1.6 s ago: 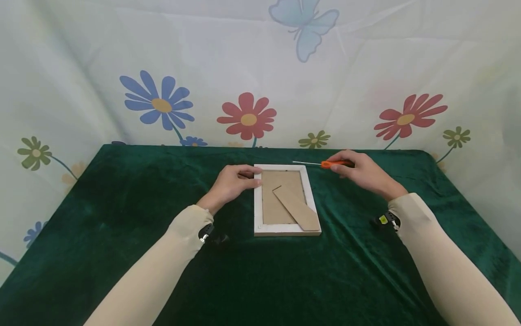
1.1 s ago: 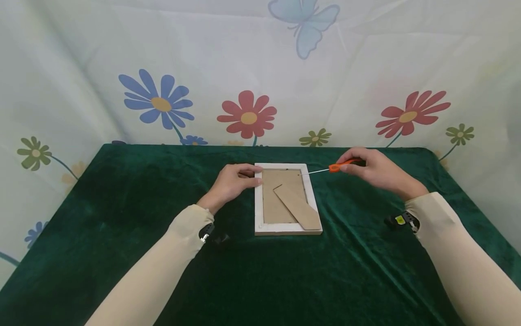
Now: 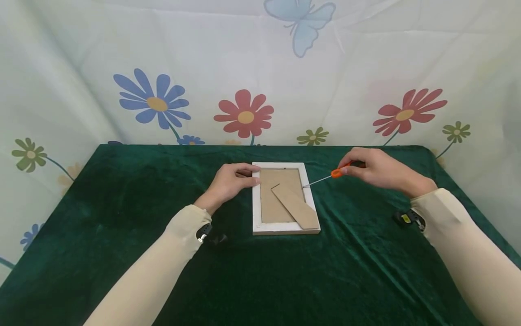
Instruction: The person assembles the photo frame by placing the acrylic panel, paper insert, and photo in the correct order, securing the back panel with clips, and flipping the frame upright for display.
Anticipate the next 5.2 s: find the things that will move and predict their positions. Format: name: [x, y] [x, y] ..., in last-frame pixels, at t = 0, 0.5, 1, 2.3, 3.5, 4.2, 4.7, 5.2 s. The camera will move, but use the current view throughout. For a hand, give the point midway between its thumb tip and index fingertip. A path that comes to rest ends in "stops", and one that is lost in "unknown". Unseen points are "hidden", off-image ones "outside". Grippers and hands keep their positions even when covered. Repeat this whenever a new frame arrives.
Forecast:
right hand: [333, 171] [330, 171] [329, 171] [329, 171] [327, 169] stops

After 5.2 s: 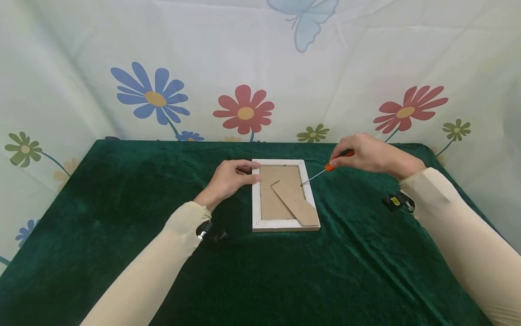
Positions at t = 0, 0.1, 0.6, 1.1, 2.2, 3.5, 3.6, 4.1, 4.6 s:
orange-handled screwdriver: [328, 168] [328, 168] [327, 166] [326, 166] [328, 166] [311, 162] [312, 163] [316, 165] [316, 165]
right hand: [324, 166] [324, 166] [322, 165] [322, 165] [325, 169] [308, 164] [309, 165] stops

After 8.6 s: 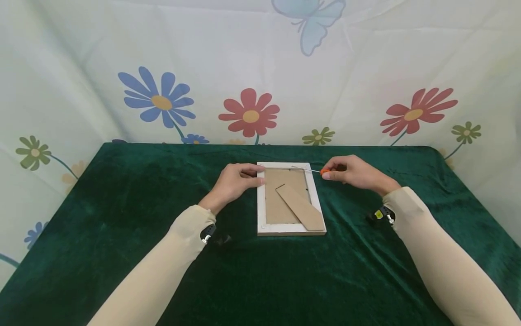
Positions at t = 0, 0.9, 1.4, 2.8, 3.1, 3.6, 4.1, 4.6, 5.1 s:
orange-handled screwdriver: [323, 171] [321, 172] [321, 171] [323, 168] [319, 168] [309, 176] [305, 184] [302, 188] [300, 190]
right hand: [315, 175] [315, 172] [314, 173] [317, 170] [312, 169] [304, 177] [298, 184] [297, 188] [295, 190]

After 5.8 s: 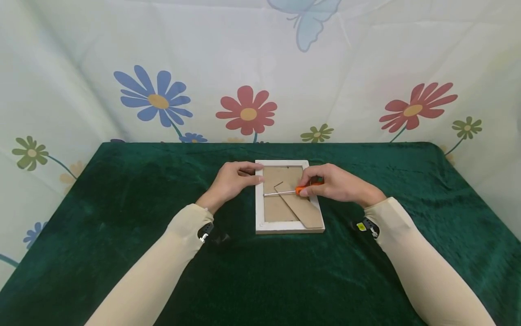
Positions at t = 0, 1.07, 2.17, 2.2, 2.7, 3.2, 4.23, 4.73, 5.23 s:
orange-handled screwdriver: [298, 190] [300, 181] [293, 177] [293, 176] [292, 176] [293, 177] stops
right hand: [294, 193] [296, 183] [287, 177] [287, 176] [287, 176] [288, 178] [289, 180] stops

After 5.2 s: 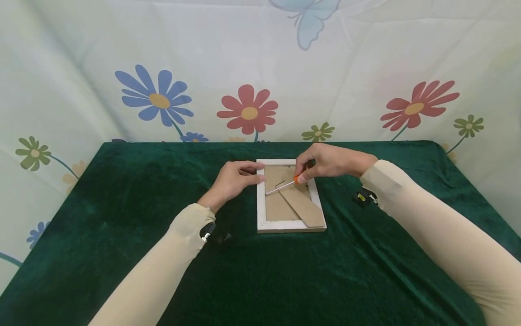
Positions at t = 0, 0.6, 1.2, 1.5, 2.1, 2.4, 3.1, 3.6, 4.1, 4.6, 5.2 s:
orange-handled screwdriver: [296, 179] [296, 179] [298, 182] [298, 181] [301, 185] [300, 184] [302, 186] [308, 190] [316, 199] [325, 203] [331, 206]
right hand: [292, 181] [292, 181] [294, 184] [295, 184] [295, 186] [296, 186] [297, 187] [302, 191] [310, 200] [319, 201] [324, 205]

